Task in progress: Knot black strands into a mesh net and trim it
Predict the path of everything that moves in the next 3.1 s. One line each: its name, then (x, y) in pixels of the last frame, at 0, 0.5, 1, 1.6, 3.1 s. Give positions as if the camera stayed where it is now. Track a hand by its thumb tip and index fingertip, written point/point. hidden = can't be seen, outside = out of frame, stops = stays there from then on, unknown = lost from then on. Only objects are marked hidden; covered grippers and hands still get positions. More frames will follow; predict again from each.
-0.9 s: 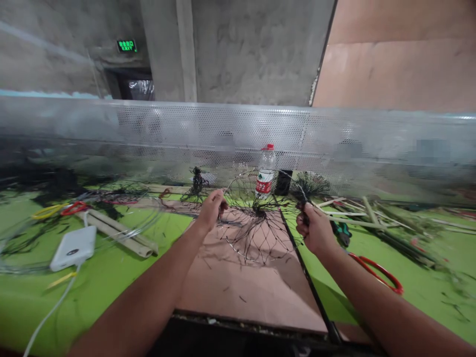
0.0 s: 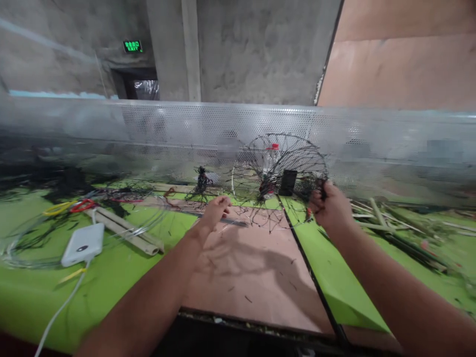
black mesh net on wire hoop: (279, 180) (256, 194) (274, 202) (266, 206) (239, 200)
left hand: (230, 199)/(231, 201) (229, 198)/(230, 194) (233, 217)/(235, 212) (237, 216)/(236, 207) (215, 198)/(214, 195)
right hand: (325, 180)/(323, 187) (296, 189)/(295, 196) (321, 201)/(322, 209) (307, 202)/(309, 209) (260, 208)/(266, 209)

